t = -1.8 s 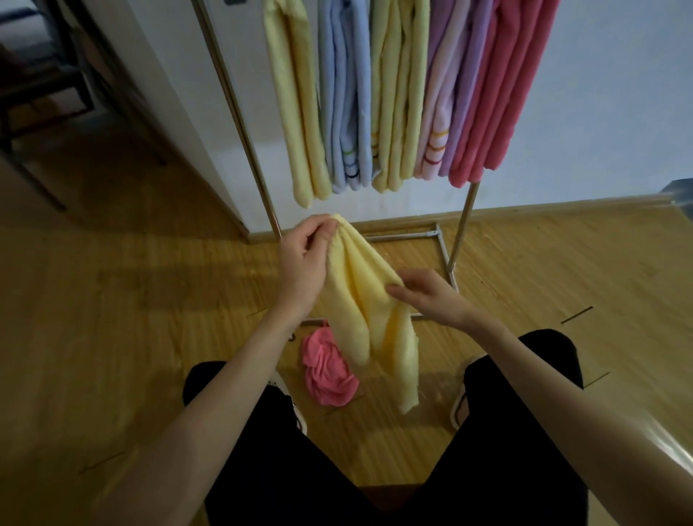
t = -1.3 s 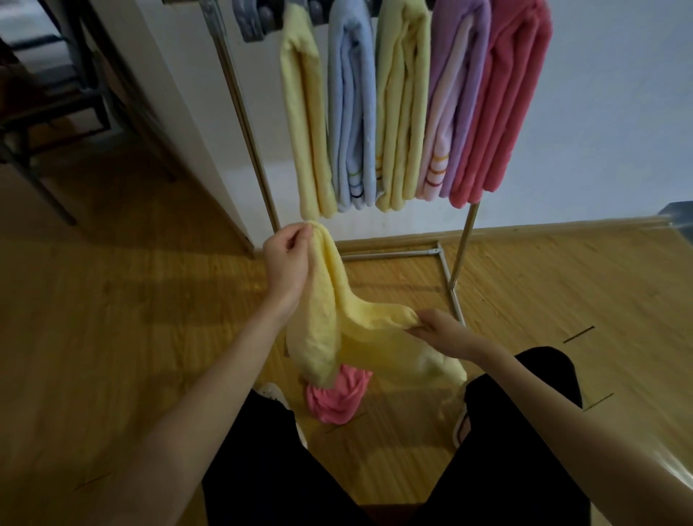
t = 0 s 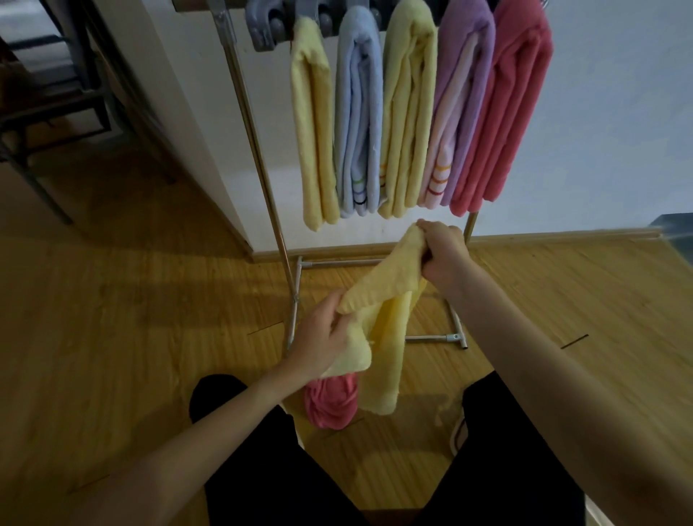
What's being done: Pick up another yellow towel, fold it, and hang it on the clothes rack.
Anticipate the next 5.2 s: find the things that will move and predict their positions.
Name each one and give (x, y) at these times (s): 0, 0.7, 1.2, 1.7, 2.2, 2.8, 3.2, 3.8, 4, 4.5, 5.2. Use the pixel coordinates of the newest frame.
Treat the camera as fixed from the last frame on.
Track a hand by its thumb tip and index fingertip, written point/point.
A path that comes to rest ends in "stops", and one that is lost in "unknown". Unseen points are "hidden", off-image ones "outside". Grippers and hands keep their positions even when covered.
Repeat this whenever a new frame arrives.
yellow towel: (384, 314) (363, 343) (355, 332) (341, 312) (334, 313) (331, 322) (344, 323) (369, 323) (371, 335) (367, 336) (379, 319)
left hand: (350, 309)/(357, 298) (369, 307)/(351, 314) (316, 250)/(318, 262) (291, 230)/(293, 238) (293, 236)/(303, 244) (282, 235)/(289, 240) (282, 280)/(269, 300) (355, 268)/(372, 242) (368, 282)/(390, 262) (317, 288)/(351, 300) (346, 293)/(352, 294)
right hand: (414, 224)/(418, 228) (424, 240)/(434, 230) (403, 302)/(402, 287) (384, 285)/(375, 272) (354, 313)/(350, 315) (366, 288)/(370, 295) (375, 257)/(370, 256) (411, 238)/(405, 230) (410, 247)/(405, 236) (402, 265)/(403, 266) (387, 229)/(394, 234)

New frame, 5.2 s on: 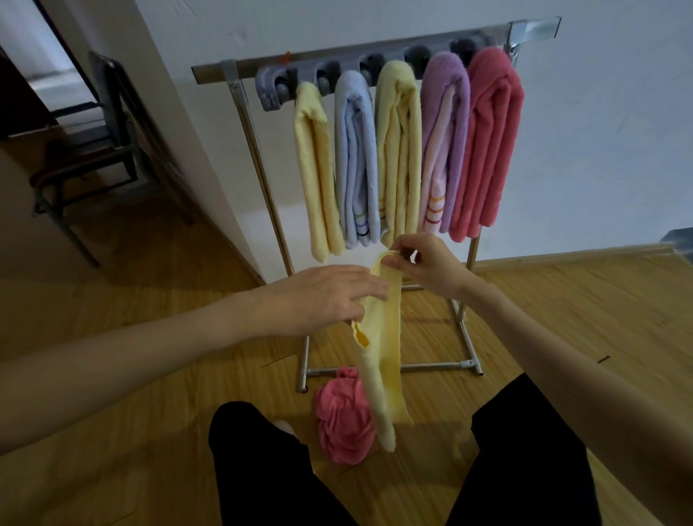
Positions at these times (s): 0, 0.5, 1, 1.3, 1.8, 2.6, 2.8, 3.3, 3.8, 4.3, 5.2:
yellow towel: (381, 342) (368, 338) (372, 334) (375, 334) (372, 317) (376, 292) (378, 306) (351, 331) (344, 340) (357, 319) (316, 177)
left hand: (348, 318)/(354, 318) (371, 272)/(365, 271) (379, 259)/(370, 256) (377, 250)/(367, 253) (380, 233)/(368, 229) (370, 347)/(368, 343) (358, 325)/(356, 329) (360, 308)/(358, 311) (358, 315)/(361, 318) (329, 313)/(330, 311) (276, 196)/(302, 182)
right hand: (384, 258)/(391, 262) (383, 250)/(387, 253) (385, 250)/(378, 245) (384, 247)/(374, 243) (388, 237)/(383, 225) (414, 204)/(411, 201) (453, 247)/(452, 237) (421, 353)/(421, 334) (361, 336)/(353, 332) (402, 315)/(399, 313) (358, 181)/(340, 182)

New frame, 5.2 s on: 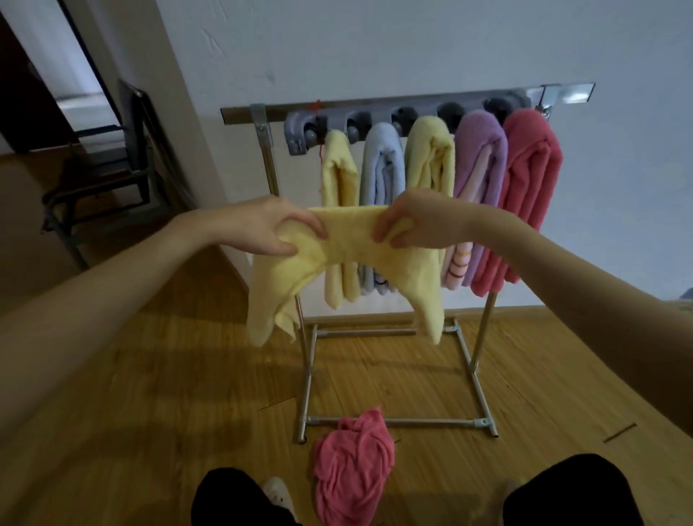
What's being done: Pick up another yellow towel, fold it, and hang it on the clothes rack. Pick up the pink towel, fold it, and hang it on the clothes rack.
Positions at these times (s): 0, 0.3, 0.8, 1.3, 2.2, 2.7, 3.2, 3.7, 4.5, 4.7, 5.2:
yellow towel: (346, 233) (329, 122) (326, 107) (332, 143) (335, 162) (338, 158) (332, 162) (332, 160) (355, 271) stops
pink towel: (354, 469) (354, 469) (354, 469) (354, 469) (354, 469) (354, 469) (354, 469) (354, 469) (354, 469) (354, 469) (341, 418)
left hand: (302, 251)/(331, 237) (277, 147)/(309, 120) (295, 156)/(311, 130) (304, 175)/(323, 147) (312, 245)/(311, 250) (361, 228)/(340, 216) (307, 221)/(304, 226) (301, 222)/(303, 224) (332, 355)/(323, 335) (336, 417)/(330, 406) (351, 463)/(345, 455)
right hand: (391, 240)/(372, 239) (382, 141)/(356, 123) (358, 141)/(346, 128) (361, 186)/(354, 169) (367, 209)/(368, 191) (388, 214)/(382, 215) (356, 225)/(358, 222) (363, 226)/(362, 223) (373, 332)/(374, 318) (379, 398)/(382, 379) (378, 460)/(375, 440)

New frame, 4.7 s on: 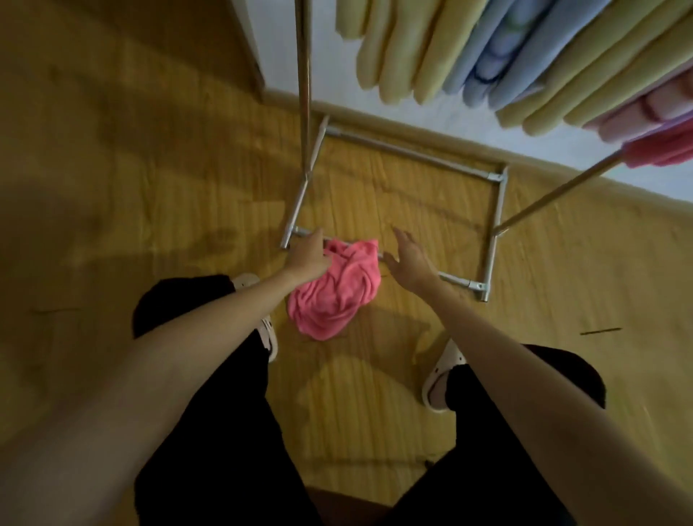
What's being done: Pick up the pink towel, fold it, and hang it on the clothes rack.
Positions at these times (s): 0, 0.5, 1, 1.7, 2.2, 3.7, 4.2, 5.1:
pink towel: (334, 291) (333, 262) (330, 262) (380, 326) hidden hidden hidden hidden
left hand: (327, 256)/(322, 240) (330, 290)/(326, 279) (351, 283)/(350, 290) (330, 279)/(333, 279) (366, 256)/(381, 274) (501, 222)/(515, 209) (470, 359)/(455, 326) (537, 362)/(413, 348)
right hand: (387, 254)/(398, 230) (360, 296)/(362, 275) (368, 275)/(375, 273) (383, 306)/(388, 305) (426, 328)/(430, 317) unknown

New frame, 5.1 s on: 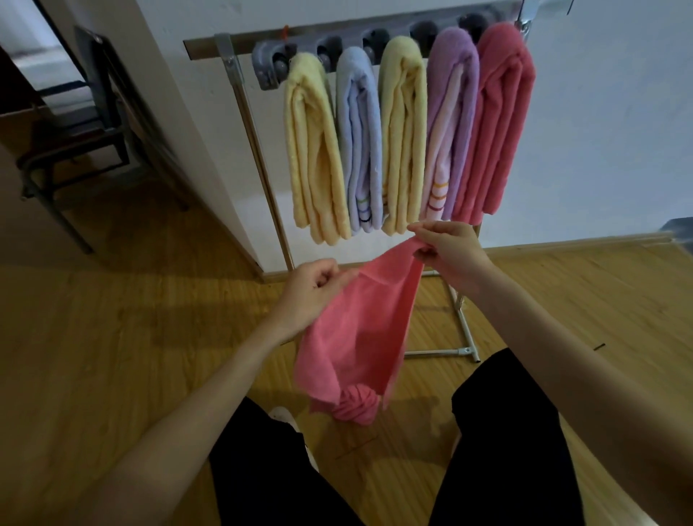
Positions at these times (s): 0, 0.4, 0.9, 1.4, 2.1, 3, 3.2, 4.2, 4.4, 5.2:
pink towel: (360, 331) (348, 331) (362, 323) (344, 329) (342, 323) (362, 335) (357, 329) (375, 338) (373, 338) (385, 327)
left hand: (358, 269)/(335, 291) (320, 276)/(312, 288) (316, 245)/(314, 258) (305, 232)/(308, 248) (303, 232)/(306, 248) (289, 270)/(294, 268) (299, 254)/(303, 253) (349, 299)/(387, 264) (340, 304)/(368, 297) (375, 276)/(369, 278)
right hand: (414, 231)/(407, 230) (416, 241)/(410, 240) (412, 272)/(408, 274) (374, 323)/(378, 325) (341, 304)/(351, 314) (398, 254)/(398, 260) (413, 248)/(409, 253) (402, 237)/(399, 239) (394, 235)/(391, 237) (395, 231)/(395, 226)

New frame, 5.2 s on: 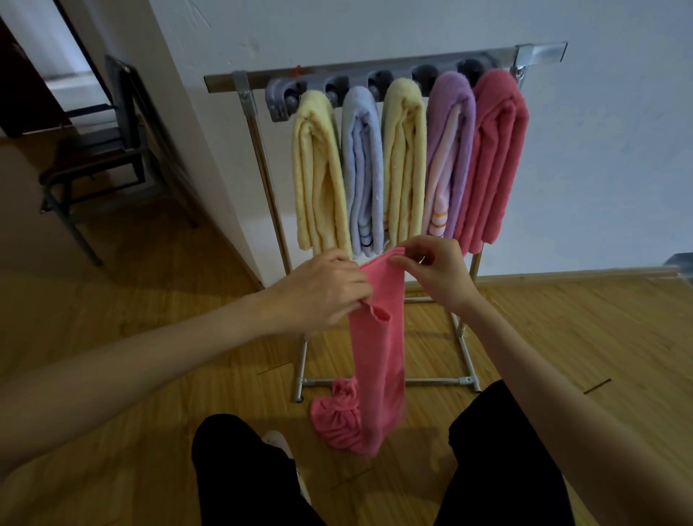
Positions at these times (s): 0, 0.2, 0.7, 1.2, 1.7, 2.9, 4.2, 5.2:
pink towel: (379, 352) (371, 351) (363, 352) (367, 335) (351, 322) (345, 359) (326, 273) (259, 75)
left hand: (370, 301)/(365, 303) (380, 283)/(372, 282) (378, 263)/(371, 258) (380, 242)/(367, 245) (341, 338)/(340, 324) (364, 326)/(365, 332) (291, 278)/(306, 270) (227, 104)/(245, 64)
right hand: (392, 258)/(392, 253) (389, 260)/(390, 250) (382, 260)/(379, 251) (378, 260)/(374, 242) (359, 247)/(358, 238) (379, 338)/(360, 324) (365, 261)/(343, 270) (280, 135)/(280, 89)

